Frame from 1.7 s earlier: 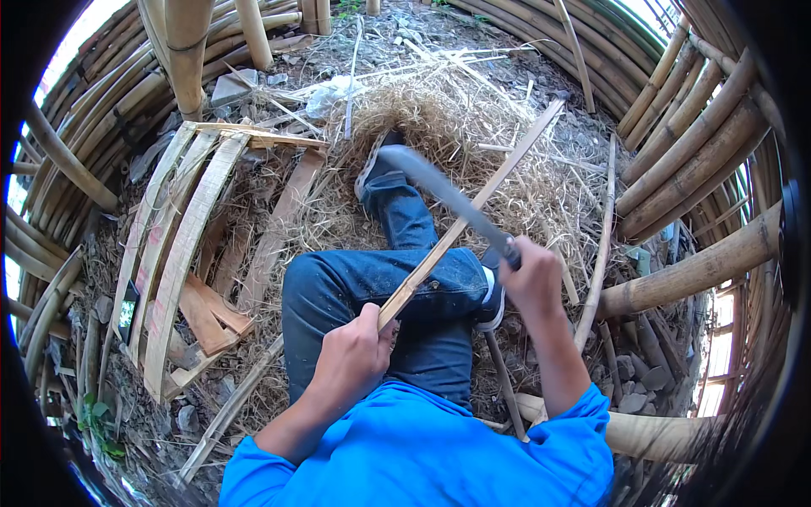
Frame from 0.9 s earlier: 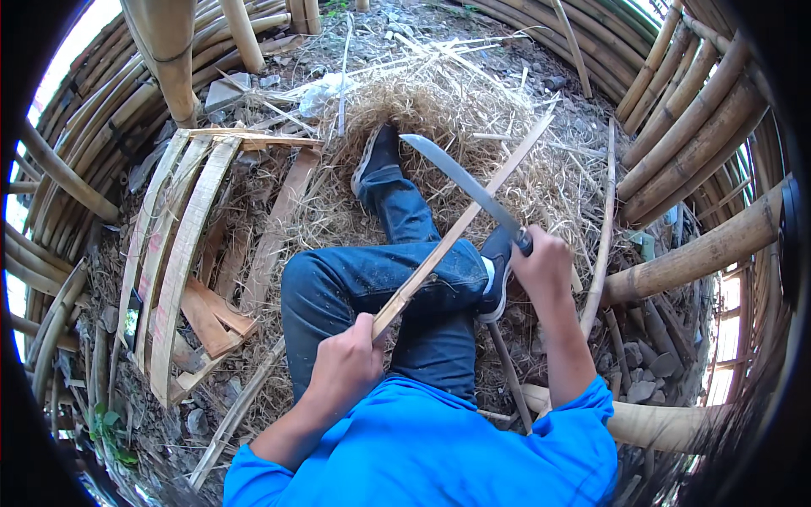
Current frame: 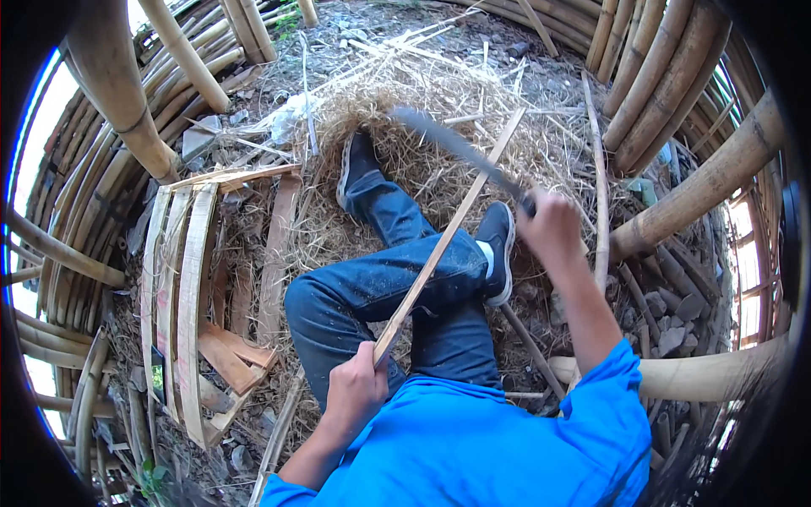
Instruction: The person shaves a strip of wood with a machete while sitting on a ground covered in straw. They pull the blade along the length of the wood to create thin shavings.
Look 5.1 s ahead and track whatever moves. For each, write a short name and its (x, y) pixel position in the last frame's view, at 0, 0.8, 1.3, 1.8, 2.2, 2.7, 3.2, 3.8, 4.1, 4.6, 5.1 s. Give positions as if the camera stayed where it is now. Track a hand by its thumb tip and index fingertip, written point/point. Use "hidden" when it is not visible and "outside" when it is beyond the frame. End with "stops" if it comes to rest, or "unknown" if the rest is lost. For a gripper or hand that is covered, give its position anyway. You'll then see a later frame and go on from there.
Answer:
machete with dark handle: (469, 153) (442, 191) (534, 139) (486, 254) (389, 286) (526, 224) (499, 257) (493, 220) (383, 277) (400, 273) (394, 273)
thin bamboo strip: (450, 233) (447, 242) (461, 260) (431, 225) (452, 222) (462, 249) (449, 224) (446, 212) (456, 219) (470, 234) (472, 242)
left hand: (385, 353)/(375, 355) (379, 366)/(376, 349) (388, 366)/(385, 362) (406, 350)/(408, 355) (420, 351)/(420, 348) (415, 359)/(416, 352) (413, 362)/(419, 365) (415, 360)/(418, 368) (405, 353)/(400, 351) (408, 359)/(403, 352) (411, 370)/(407, 365)
right hand: (521, 206)/(528, 205) (513, 211)/(523, 212) (548, 186)/(553, 194) (473, 270)/(482, 279) (448, 303)/(459, 299) (518, 226)/(519, 232) (485, 259)/(494, 275) (466, 283)/(483, 304) (455, 293)/(465, 291) (473, 287)/(483, 291) (472, 286)/(478, 281)

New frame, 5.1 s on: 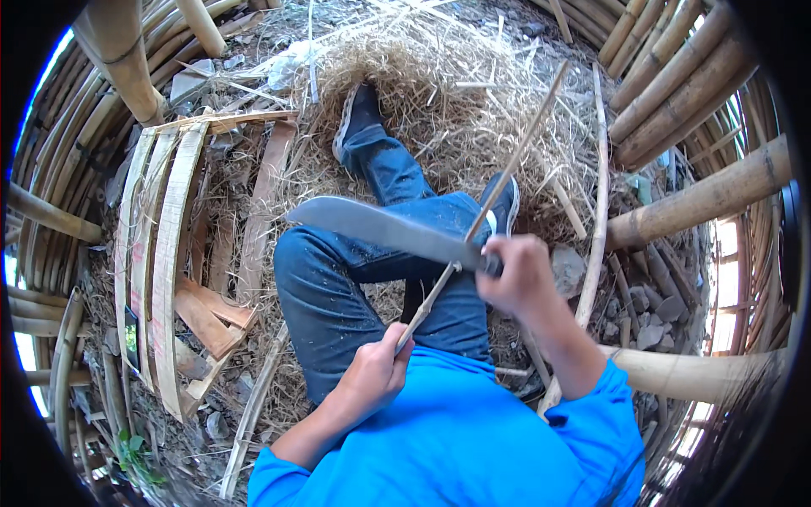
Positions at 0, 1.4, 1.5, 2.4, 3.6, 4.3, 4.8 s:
machete with dark handle: (399, 233) (499, 148) (481, 164) (297, 250) (459, 135) (288, 265) (293, 256)
thin bamboo strip: (487, 208) (456, 244) (443, 241) (331, 233) (338, 220) (334, 238) (331, 249)
left hand: (410, 341)/(406, 336) (386, 349)/(383, 347) (379, 342)/(371, 337) (321, 335)/(315, 342) (322, 327)/(318, 333) (326, 323)/(319, 330) (327, 319)/(321, 327)
right hand: (484, 255)/(489, 250) (527, 208)/(531, 210) (504, 223)/(508, 225) (359, 260)/(371, 253) (451, 141)/(462, 146) (350, 263)/(360, 254) (355, 247)/(365, 239)

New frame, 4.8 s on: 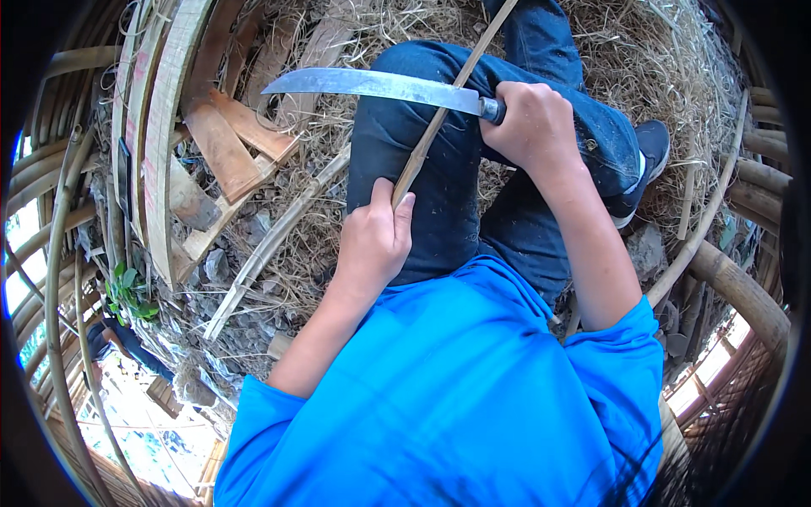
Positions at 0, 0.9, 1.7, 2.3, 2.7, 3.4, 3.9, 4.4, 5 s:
machete with dark handle: (387, 85) (643, 23) (390, 108) (635, 69) (406, 78) (419, 48) (443, 22) (750, 116) (368, 76)
thin bamboo strip: (451, 96) (486, 77) (458, 86) (468, 95) (456, 86) (448, 93) (455, 84) (477, 64) (440, 51)
right hand: (486, 108)/(503, 104) (626, 71)/(628, 88) (491, 134)/(503, 128) (624, 76)/(630, 88) (500, 132)/(514, 131) (515, 82)/(530, 76) (537, 53)/(550, 50) (742, 123)/(747, 134) (471, 104)/(489, 101)

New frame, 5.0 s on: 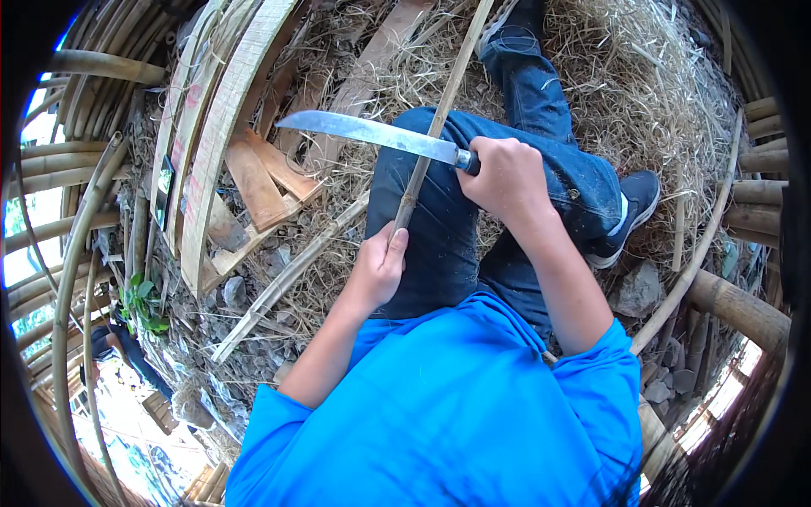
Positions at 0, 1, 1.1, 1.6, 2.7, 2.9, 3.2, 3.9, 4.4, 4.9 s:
machete with dark handle: (383, 134) (435, 104) (463, 63) (747, 122) (382, 163) (384, 164) (420, 125) (511, 13) (627, 109) (392, 138)
thin bamboo strip: (441, 114) (450, 114) (451, 107) (463, 105) (458, 104) (458, 103) (458, 106) (469, 114) (458, 105) (454, 107)
left hand: (402, 223)/(402, 245) (406, 206)/(413, 234) (404, 205)/(412, 233) (401, 213)/(407, 243) unknown
right hand: (465, 158)/(480, 156) (508, 94)/(517, 85) (540, 71)/(548, 66) (738, 117)/(744, 127) (467, 176)/(483, 171) (469, 178)/(486, 175) (496, 149)/(512, 145) (564, 61)/(577, 66) (615, 107)/(620, 118) (470, 163)/(485, 160)

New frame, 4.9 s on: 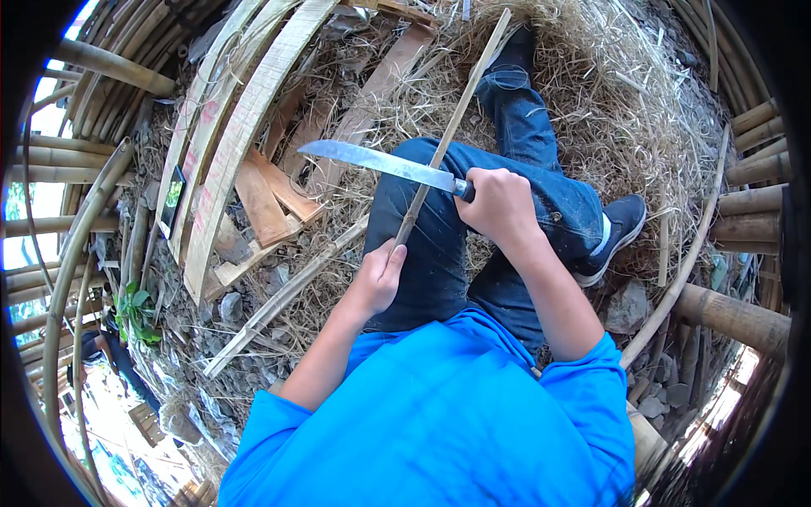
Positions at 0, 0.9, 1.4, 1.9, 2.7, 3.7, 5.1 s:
machete with dark handle: (390, 165) (418, 122) (696, 102) (429, 132) (435, 116) (607, 99) (492, 48)
left hand: (402, 242)/(400, 260) (400, 225)/(404, 252) (395, 237)/(398, 263) (396, 236)/(399, 261) (414, 242)/(403, 251) (404, 243)/(400, 256) (400, 240)/(404, 263)
right hand: (460, 188)/(474, 185) (491, 123)/(499, 116) (684, 107)/(696, 113) (486, 180)/(494, 180) (498, 149)/(509, 148) (590, 146)/(593, 156) (553, 76)/(562, 74)

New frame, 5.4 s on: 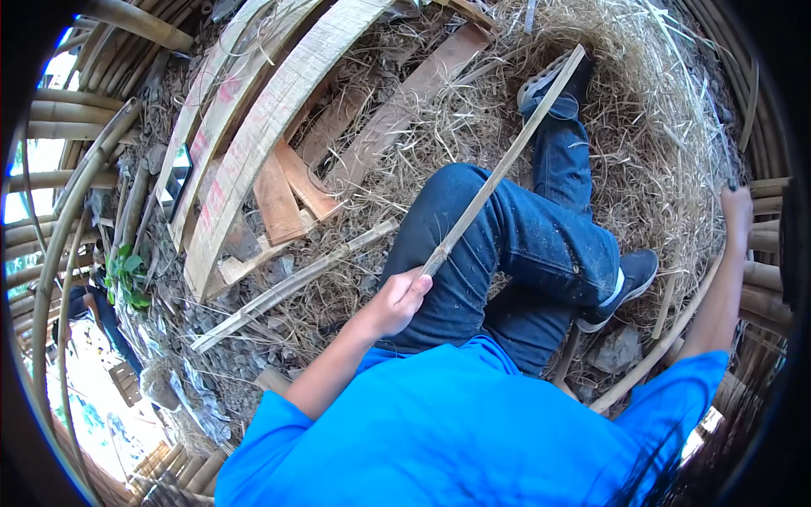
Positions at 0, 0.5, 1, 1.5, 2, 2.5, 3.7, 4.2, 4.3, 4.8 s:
machete with dark handle: (731, 180) (557, 213) (434, 194) (619, 126) (604, 231) (434, 191) (556, 122) (415, 149) (453, 100) (630, 111)
thin bamboo strip: (501, 169) (497, 157) (496, 162) (498, 166) (492, 155) (505, 170) (442, 149) (441, 132) (442, 150) (450, 148)
left hand: (427, 271)/(424, 293) (431, 271)/(422, 284) (438, 279)/(425, 282) (433, 280)/(421, 284) (426, 268)/(419, 284) (424, 298)/(417, 314) (395, 282)/(393, 299) (398, 282)/(398, 294) stops
right hand: (729, 182)/(734, 188) (550, 216)/(550, 232) (515, 227)/(526, 225) (649, 172)/(654, 173) (593, 219)/(592, 235) (515, 238)/(528, 236) (576, 193)/(577, 187) (519, 163)/(525, 158) (535, 135)/(540, 133) (637, 163)/(640, 169)

